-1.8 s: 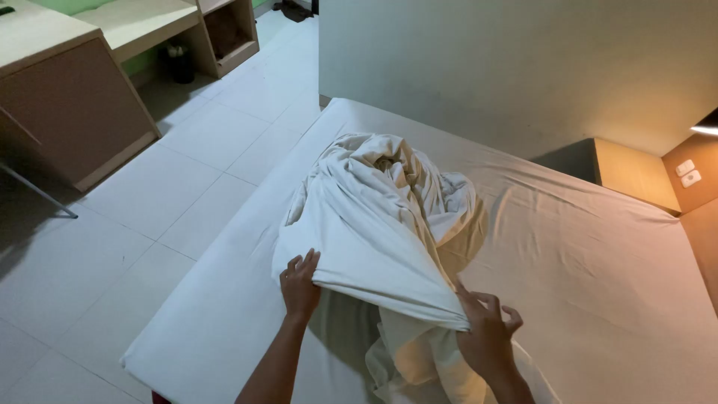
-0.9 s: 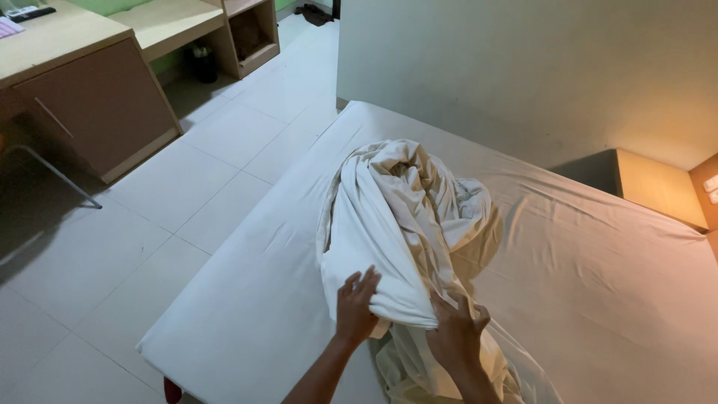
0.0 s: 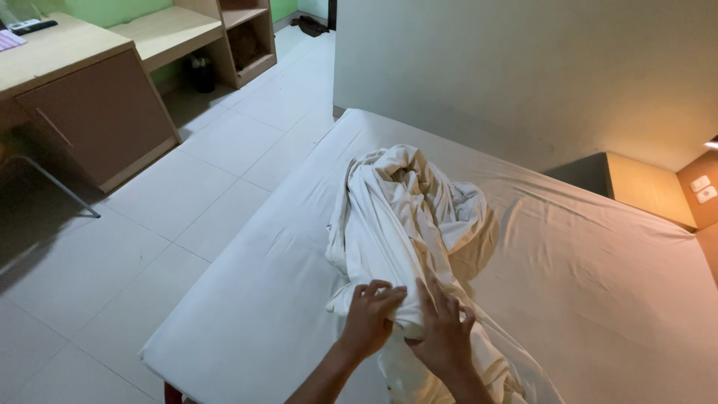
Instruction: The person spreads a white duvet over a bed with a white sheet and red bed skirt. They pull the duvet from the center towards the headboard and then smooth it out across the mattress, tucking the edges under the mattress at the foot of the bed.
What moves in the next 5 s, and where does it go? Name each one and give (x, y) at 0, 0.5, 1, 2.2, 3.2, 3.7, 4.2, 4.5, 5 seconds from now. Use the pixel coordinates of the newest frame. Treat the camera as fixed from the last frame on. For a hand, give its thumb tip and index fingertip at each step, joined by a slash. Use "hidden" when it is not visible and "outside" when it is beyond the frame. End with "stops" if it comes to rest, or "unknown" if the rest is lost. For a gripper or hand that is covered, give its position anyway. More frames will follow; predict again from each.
white duvet: (406, 252) (408, 254) (404, 255) (405, 257) (372, 243) (370, 271) stops
left hand: (388, 312)/(404, 294) (400, 325)/(413, 308) (350, 336)/(337, 299) (360, 317)/(373, 289) (146, 322)/(151, 311) (169, 339)/(165, 322) (272, 302)/(269, 283) (360, 302)/(362, 280) (441, 363)/(451, 340)
right hand: (407, 338)/(419, 277) (421, 338)/(412, 296) (419, 333)/(409, 300) (404, 333)/(393, 298) (277, 319)/(269, 297) (297, 325)/(294, 302) (393, 317)/(397, 291) (475, 357)/(488, 331) outside

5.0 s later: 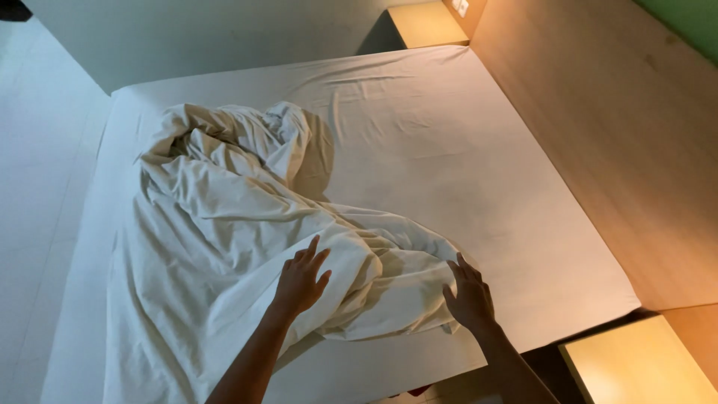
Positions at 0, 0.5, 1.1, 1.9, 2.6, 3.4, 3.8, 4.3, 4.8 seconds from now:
left hand: (328, 273)/(326, 250) (330, 260)/(333, 234) (313, 212)/(321, 186) (209, 293)/(224, 262) (107, 308)/(122, 276) outside outside outside outside
right hand: (444, 286)/(452, 259) (473, 281)/(491, 254) (472, 295)/(512, 275) outside/(397, 394) outside/(276, 400) outside outside outside outside

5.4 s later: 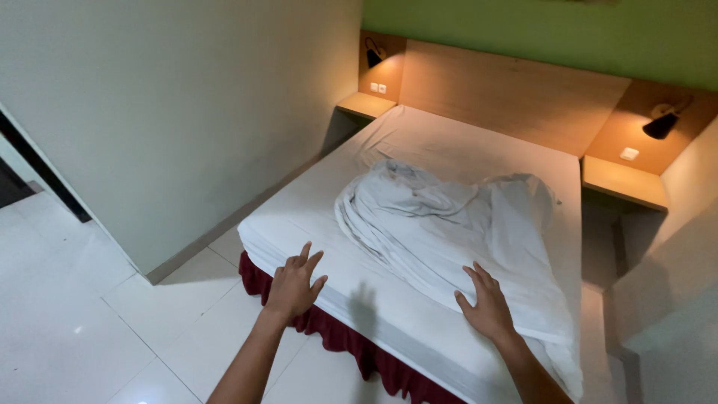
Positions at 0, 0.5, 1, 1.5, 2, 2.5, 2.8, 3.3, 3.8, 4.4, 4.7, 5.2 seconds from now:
left hand: (323, 277)/(319, 251) (289, 229)/(286, 209) (242, 193)/(240, 178) (221, 166)/(222, 152) (255, 144)/(260, 133) (279, 144)/(285, 135) (279, 140)/(288, 133) (284, 128)/(295, 122) (307, 120)/(317, 115) (338, 122)/(347, 118) (351, 125)/(362, 122) (372, 139)/(383, 141)
right hand: (457, 293)/(466, 266) (385, 237)/(392, 216) (343, 209)/(351, 189) (311, 187)/(322, 173) (333, 172)/(344, 161) (344, 175)/(356, 166) (334, 176)/(346, 168) (328, 173)/(342, 167) (347, 162)/(360, 157) (362, 157)/(374, 153) (366, 158)/(378, 155) (375, 168)/(385, 169)

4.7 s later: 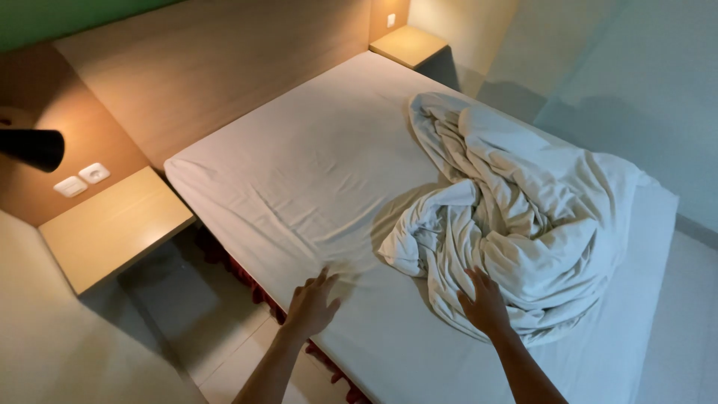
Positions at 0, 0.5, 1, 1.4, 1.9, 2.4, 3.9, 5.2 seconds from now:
white duvet: (522, 219) (522, 219) (522, 219) (537, 255) (537, 263) (540, 223) (533, 191) (544, 203)
left hand: (337, 301)/(334, 273) (363, 267)/(367, 248) (399, 263)/(410, 249) (416, 265)/(431, 253) (410, 270)/(419, 265) (400, 245)/(415, 244) (408, 230)/(424, 185) (430, 235)/(451, 199)
right hand: (458, 292)/(467, 268) (432, 283)/(443, 265) (421, 275)/(434, 258) (416, 280)/(431, 262) (421, 278)/(425, 268) (406, 267)/(423, 244) (427, 244)/(436, 211) (472, 256)/(476, 220)

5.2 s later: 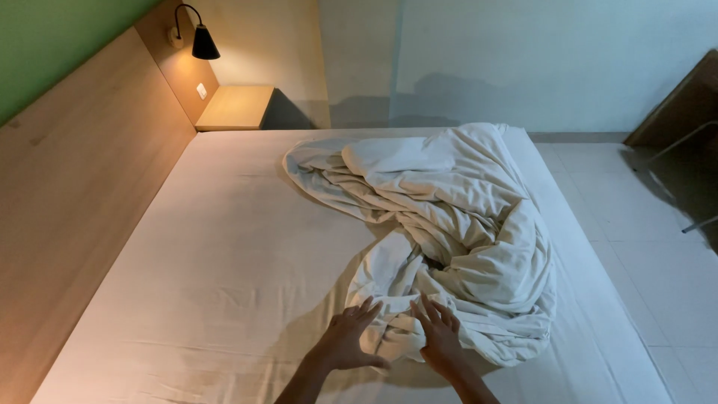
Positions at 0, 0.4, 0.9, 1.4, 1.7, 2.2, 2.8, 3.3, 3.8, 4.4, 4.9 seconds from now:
white duvet: (449, 230) (447, 233) (445, 236) (450, 241) (457, 242) (464, 251) (467, 248) (467, 253) (462, 246) (464, 253) (472, 256)
left hand: (386, 372)/(379, 304) (377, 358)/(377, 318) (369, 345)/(378, 325) (435, 380)/(440, 337) (418, 378)/(421, 312) (448, 346)/(467, 316) (431, 336)/(443, 329) (464, 387)/(472, 379) (423, 371)/(469, 348) (442, 329)/(454, 320) (489, 395)/(495, 387)
right hand: (432, 342)/(412, 303) (423, 361)/(411, 314) (408, 391)/(421, 328) (454, 391)/(455, 343) (494, 399)/(504, 355) outside outside/(565, 388) outside/(493, 373) outside/(500, 403) outside outside/(527, 369)

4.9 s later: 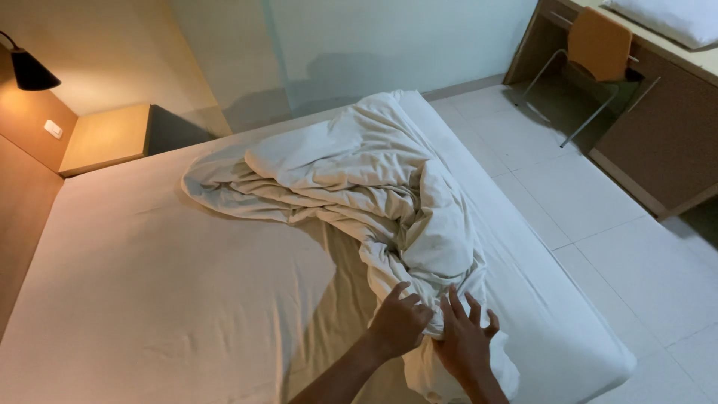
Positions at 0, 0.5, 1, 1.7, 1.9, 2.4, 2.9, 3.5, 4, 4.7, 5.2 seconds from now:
white duvet: (379, 213) (378, 209) (375, 211) (381, 215) (372, 212) (370, 214) (356, 210) (359, 209) (349, 209) (350, 213) (343, 216)
left hand: (419, 328)/(422, 319) (399, 298)/(409, 270) (380, 287)/(382, 265) (407, 327)/(412, 299) (393, 323)/(402, 285) (373, 293)/(380, 275) (358, 297)/(365, 284) (369, 290)/(374, 269) (339, 272)/(342, 258) (334, 306)/(337, 286) (328, 295)/(333, 271)
right hand: (436, 336)/(444, 295) (467, 354)/(448, 321) (492, 344)/(485, 298) (445, 340)/(436, 309) (452, 352)/(445, 324) (459, 364)/(450, 324) (399, 339)/(402, 266) (406, 319)/(393, 287) (422, 333)/(406, 295) (359, 320)/(353, 288) (377, 340)/(359, 300)

